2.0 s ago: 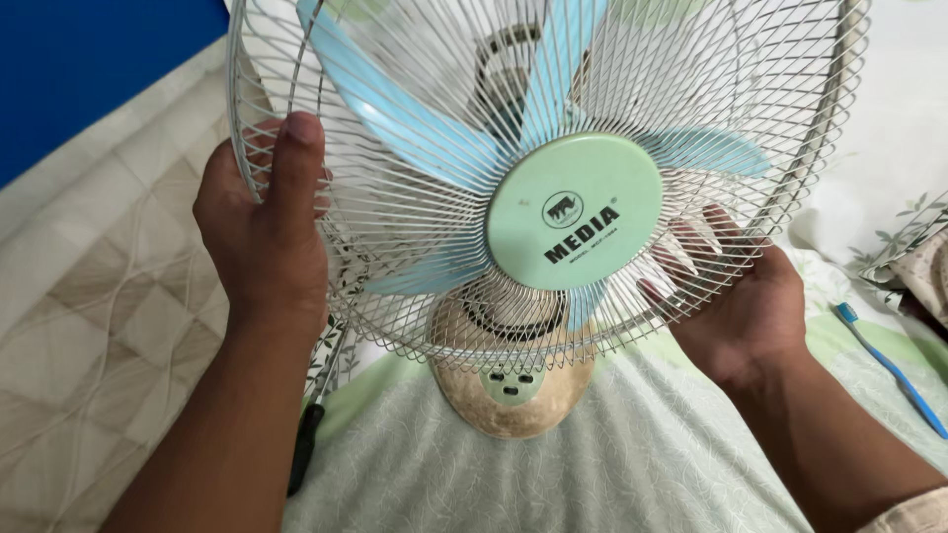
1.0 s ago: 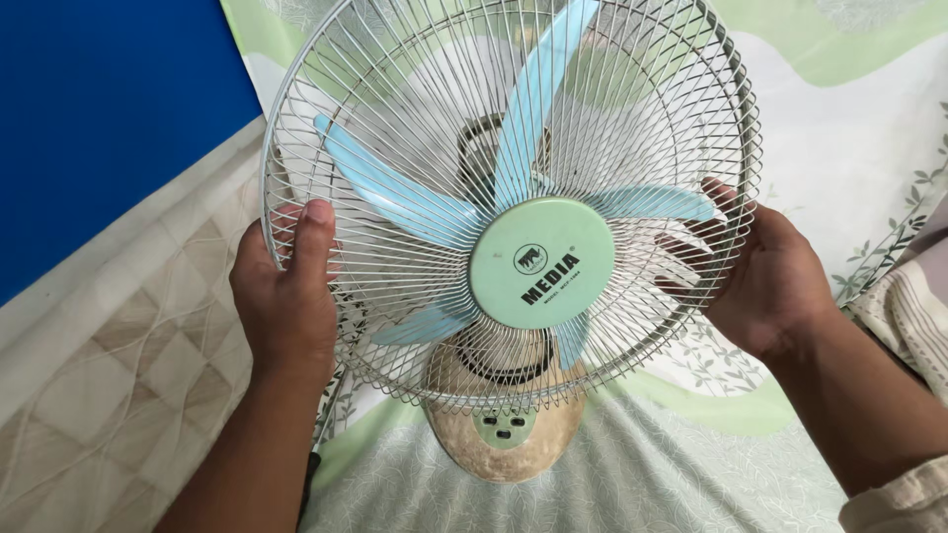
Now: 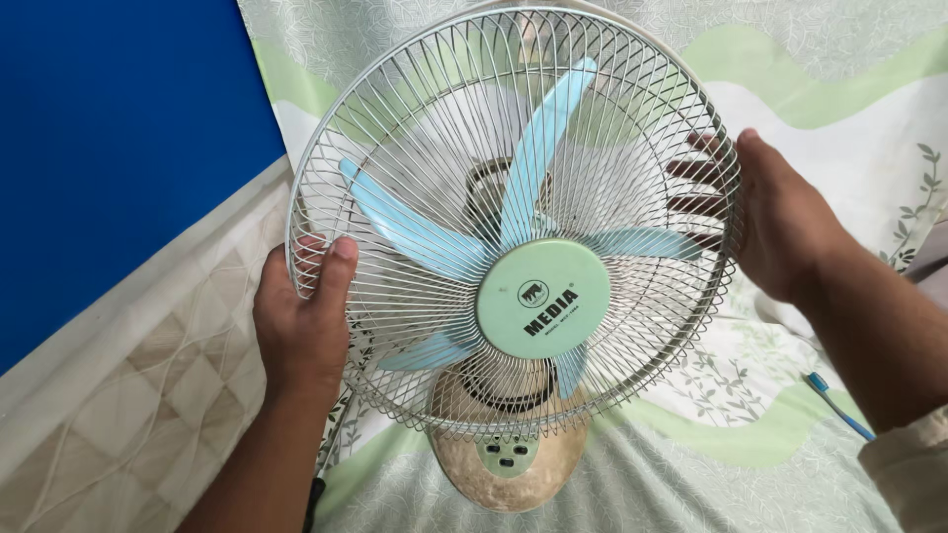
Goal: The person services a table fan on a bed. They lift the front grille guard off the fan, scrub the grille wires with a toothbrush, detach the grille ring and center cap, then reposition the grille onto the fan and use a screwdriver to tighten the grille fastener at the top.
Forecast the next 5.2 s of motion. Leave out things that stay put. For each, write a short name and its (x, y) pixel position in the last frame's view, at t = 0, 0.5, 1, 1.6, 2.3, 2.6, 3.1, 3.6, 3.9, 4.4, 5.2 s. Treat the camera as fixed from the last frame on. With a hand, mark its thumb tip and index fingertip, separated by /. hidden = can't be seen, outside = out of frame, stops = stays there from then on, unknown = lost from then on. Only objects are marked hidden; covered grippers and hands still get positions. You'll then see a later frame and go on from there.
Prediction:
left hand: (346, 244)/(332, 244) (352, 242)/(329, 241) (352, 234)/(329, 236) (350, 229)/(319, 179) (359, 212)/(322, 121) (409, 177)/(344, 94) (465, 150)/(408, 32) (490, 159)/(461, 8) (518, 105)/(481, 6) (514, 14)/(518, 26) (567, 3)/(568, 22)
right hand: (745, 136)/(681, 148) (716, 66)/(654, 62) (670, 60)/(633, 17) (623, 122)/(620, 9) (622, 118)/(619, 15) (620, 118)/(621, 13) (616, 120)/(621, 20) (616, 120)/(616, 18) (614, 122)/(608, 16) stops

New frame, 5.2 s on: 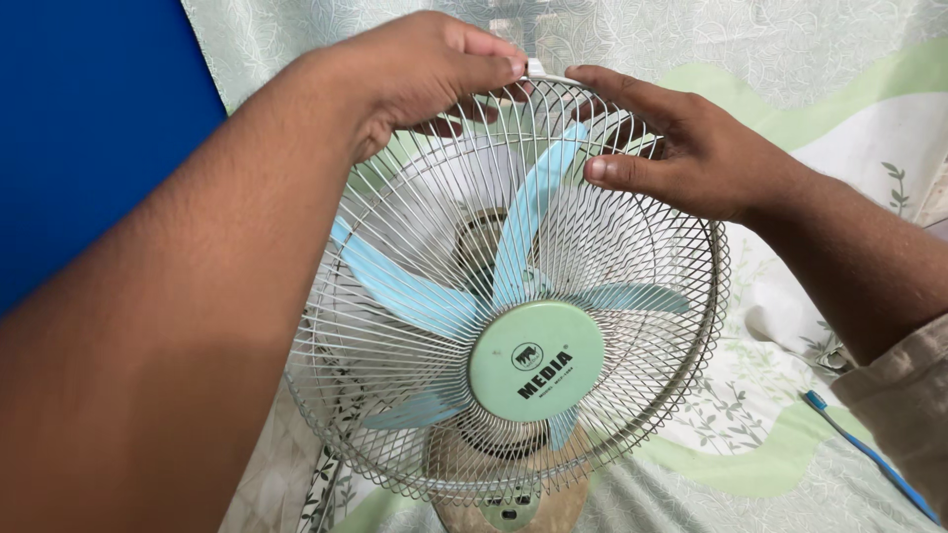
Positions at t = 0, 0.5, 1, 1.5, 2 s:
right hand: (592, 177)/(576, 71) (586, 180)/(571, 79) (585, 182)/(573, 79) (598, 184)/(591, 77) (746, 287)/(718, 277)

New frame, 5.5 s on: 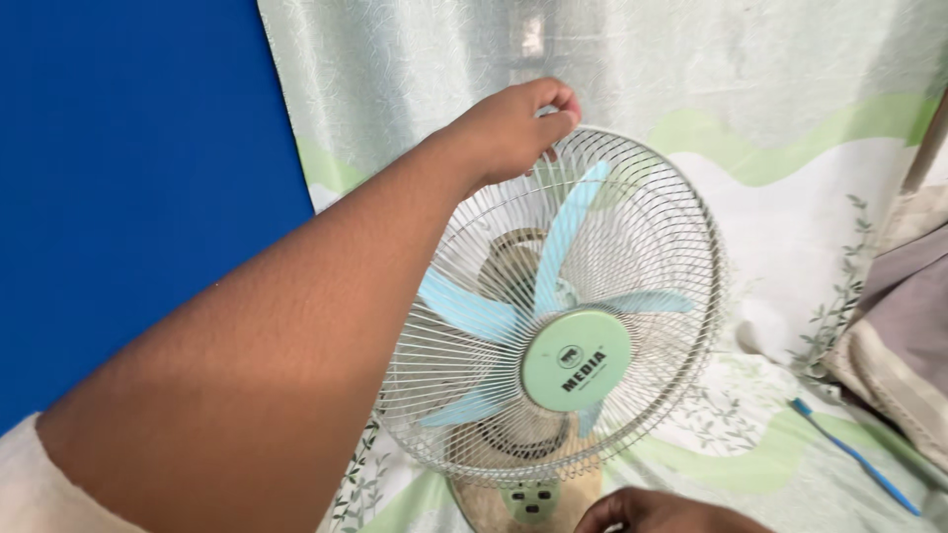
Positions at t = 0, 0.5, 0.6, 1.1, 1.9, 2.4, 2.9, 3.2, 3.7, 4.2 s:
black-handled screwdriver: hidden (722, 468) (730, 405) (723, 193) (682, 129) (679, 121) (681, 120) (685, 120) stops
left hand: (574, 122)/(574, 124) (568, 123)/(565, 126) (573, 125)/(568, 127) (567, 123)/(563, 130) (563, 127)/(557, 129) stops
right hand: outside (796, 407)/(743, 386) (818, 339)/(777, 322) (861, 171)/(845, 176) (800, 102)/(786, 122) (798, 94)/(793, 109) (799, 92)/(794, 107) (804, 92)/(799, 107) (812, 94)/(814, 96) (803, 88)/(806, 100)

